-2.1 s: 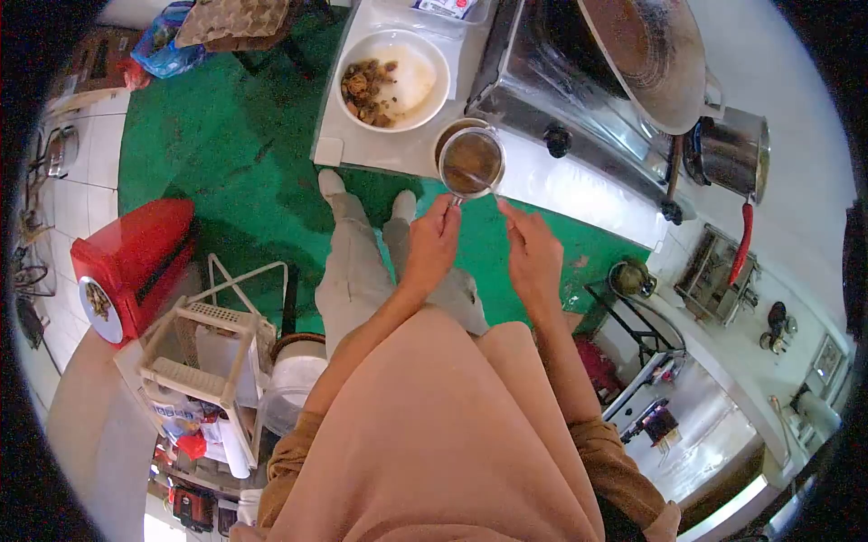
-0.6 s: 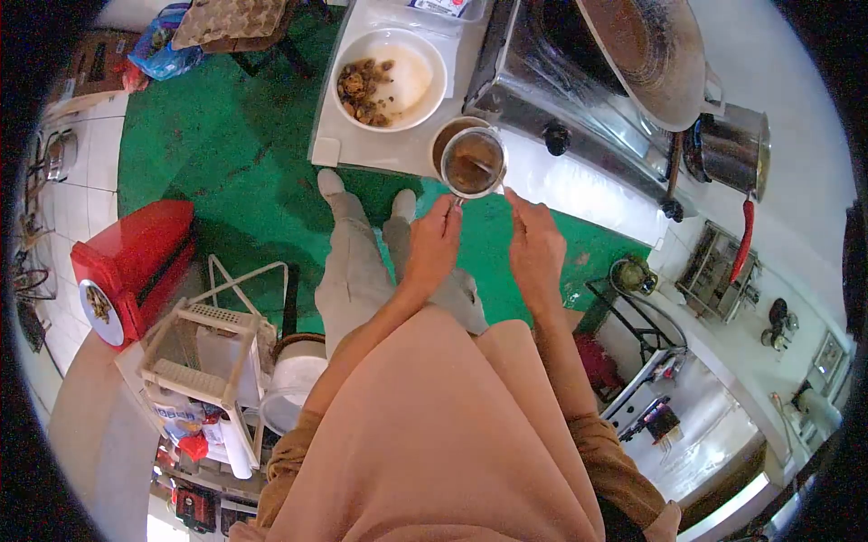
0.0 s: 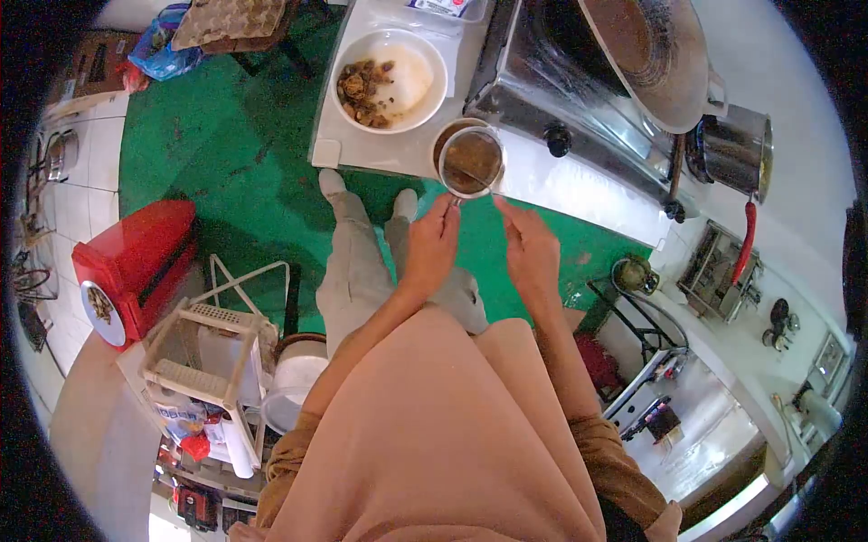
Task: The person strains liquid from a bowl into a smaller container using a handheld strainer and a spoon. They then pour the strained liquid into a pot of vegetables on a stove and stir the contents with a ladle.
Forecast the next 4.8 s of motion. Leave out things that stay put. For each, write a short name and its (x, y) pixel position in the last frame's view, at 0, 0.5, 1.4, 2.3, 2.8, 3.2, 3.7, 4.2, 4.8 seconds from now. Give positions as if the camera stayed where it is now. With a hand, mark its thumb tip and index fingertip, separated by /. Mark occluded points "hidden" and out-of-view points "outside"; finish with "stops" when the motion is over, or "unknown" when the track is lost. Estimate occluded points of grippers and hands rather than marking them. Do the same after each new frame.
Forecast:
metal mesh strainer: (471, 163) (471, 160) (479, 163) (452, 127) (389, 77) stops
metal spoon: (477, 180) (483, 180) (501, 165) (497, 147) (400, 95) (401, 103) stops
small white bowl: (465, 152) (465, 152) (465, 152) (465, 152) (465, 152) (465, 152) (467, 155) (555, 217) (694, 283)
left hand: (455, 208)/(456, 202) (455, 205)/(456, 197) (461, 207)/(461, 196) (439, 187)/(447, 180) (378, 120)/(376, 107) (354, 137)/(352, 126) (438, 225)/(440, 216) (526, 218)/(510, 190) (702, 267)/(684, 235)
right hand: (512, 223)/(503, 197) (516, 223)/(508, 196) (519, 214)/(514, 190) (514, 196)/(513, 169) (403, 118)/(415, 90) (508, 167)/(519, 156) (485, 172)/(489, 148) (575, 222)/(567, 196) (698, 305)/(688, 261)

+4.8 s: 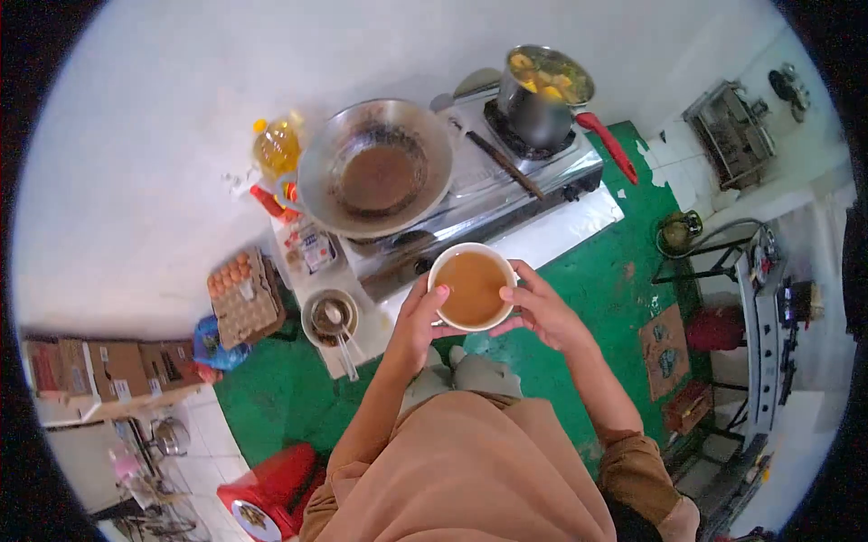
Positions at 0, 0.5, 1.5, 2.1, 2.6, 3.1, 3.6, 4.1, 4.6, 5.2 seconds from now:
small white bowl: (472, 287) (544, 212) (600, 49) (575, 33) (567, 32) (564, 31) (560, 32) (557, 33) (546, 38) (564, 51)
left hand: (441, 284)/(450, 269) (503, 191)/(512, 198) (521, 171)/(512, 175) (508, 183)/(501, 186) (503, 183)/(496, 186) (497, 187)/(490, 190) (496, 193)/(488, 195) unknown
right hand: (501, 289)/(492, 265) (576, 215)/(560, 190) (620, 49)/(603, 44) (593, 34)/(580, 30) (583, 31)/(571, 27) (580, 30)/(569, 26) (575, 30)/(565, 26) (572, 30)/(562, 28) (563, 34)/(551, 30) (582, 47)/(567, 42)

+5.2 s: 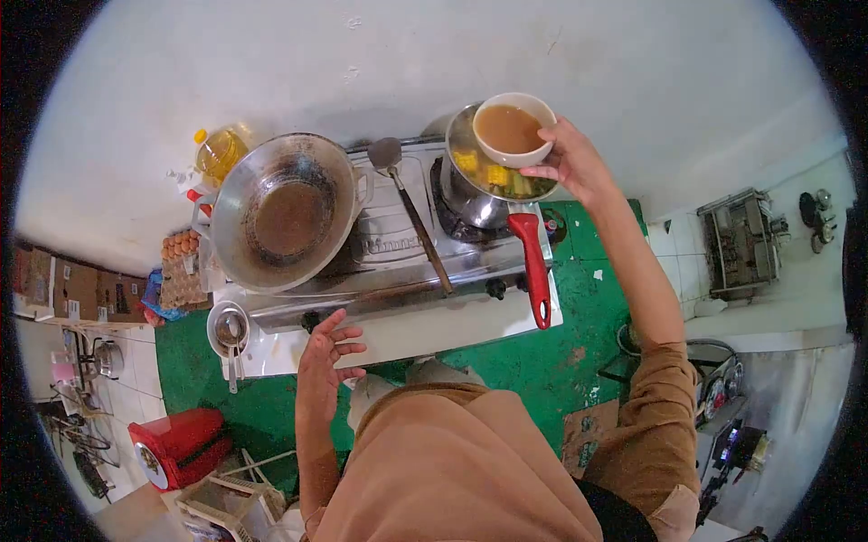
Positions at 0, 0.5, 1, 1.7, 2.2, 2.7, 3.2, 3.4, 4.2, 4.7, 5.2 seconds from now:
small white bowl: (515, 129) (535, 137) (504, 126) (507, 99) (538, 106) (549, 131) (527, 141) (513, 135) (496, 103) (523, 104) (543, 127)
right hand: (542, 128)/(533, 113) (560, 137)/(553, 122) (529, 122)/(521, 110) (528, 96)/(525, 90) (558, 103)/(555, 98) (573, 130)/(568, 120) (552, 139)/(546, 126) (538, 132)/(531, 119) (516, 97)/(514, 91) (542, 100)/(541, 95) (564, 123)/(559, 117)

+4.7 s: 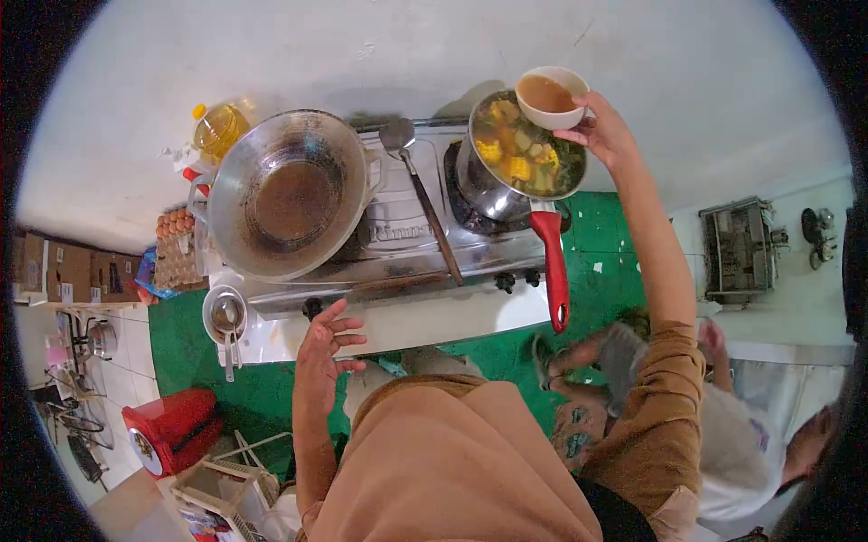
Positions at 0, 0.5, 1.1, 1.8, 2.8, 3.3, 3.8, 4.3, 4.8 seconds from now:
small white bowl: (553, 98) (573, 125) (553, 141) (527, 104) (568, 102) (578, 131) (549, 132) (537, 105) (558, 101)
right hand: (575, 96)/(572, 90) (597, 124)/(590, 115) (581, 143)/(572, 126) (554, 103)/(546, 89) (590, 101)/(588, 92) (602, 133)/(597, 119) (577, 132)/(569, 115) (563, 105)/(558, 89) (586, 102)/(573, 99)

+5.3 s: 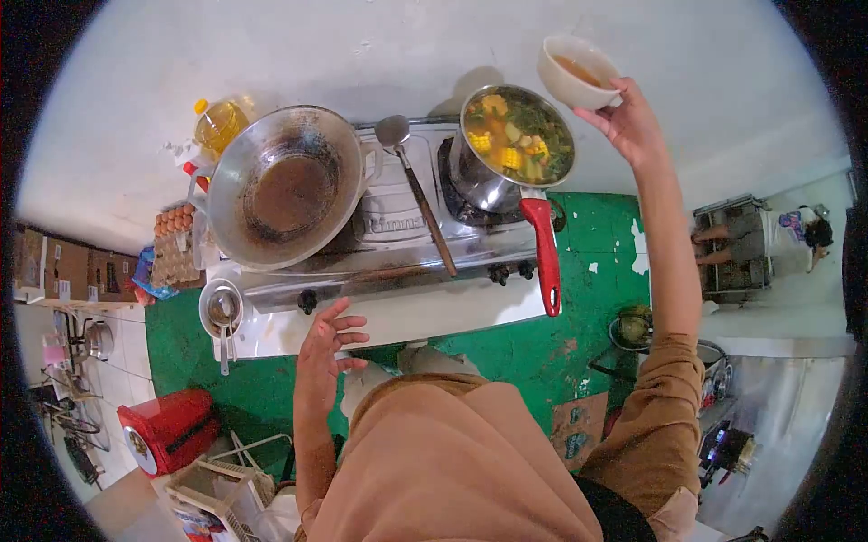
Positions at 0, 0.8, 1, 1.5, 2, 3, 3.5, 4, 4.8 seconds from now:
small white bowl: (578, 73) (594, 67) (555, 115) (622, 39) (559, 118) (417, 279) (375, 297) (351, 298) (343, 292)
metal spatula with dark wooden handle: (419, 194) (419, 194) (419, 194) (419, 194) (419, 194) (419, 194) (415, 194) (413, 228) (622, 178)
right hand: (612, 75)/(593, 74) (631, 76)/(611, 68) (586, 114)/(570, 109) (662, 57)/(634, 49) (587, 124)/(571, 120) (449, 288)/(443, 262) (437, 253)/(450, 242) (446, 298)/(458, 284) (657, 266)/(666, 246)

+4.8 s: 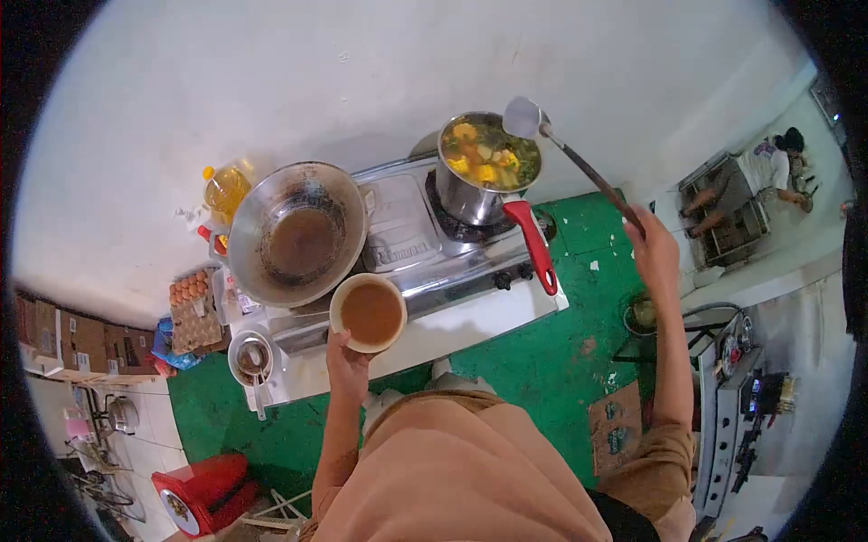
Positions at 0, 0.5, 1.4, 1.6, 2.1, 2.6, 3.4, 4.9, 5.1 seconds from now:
small white bowl: (368, 313) (372, 315) (377, 317) (375, 321) (377, 319) (376, 320) (377, 311) (390, 293) (392, 289)
metal spatula with dark wooden handle: (576, 161) (542, 136) (538, 133) (529, 137) (542, 135) (536, 145) (553, 131) (543, 143) (544, 144)
left hand: (345, 332)/(348, 311) (347, 332)/(352, 316) (355, 337)/(355, 314) (355, 340)/(353, 316) (356, 340)/(354, 317) (356, 339)/(354, 317) (355, 329)/(356, 307) (368, 308)/(368, 290) (370, 305)/(370, 287)
right hand: (629, 226)/(633, 207) (595, 179)/(595, 162) (599, 179)/(595, 160) (592, 182)/(585, 163) (608, 183)/(599, 163) (590, 188)/(587, 168) (620, 164)/(606, 143) (587, 140)/(583, 137) (584, 146)/(580, 140)

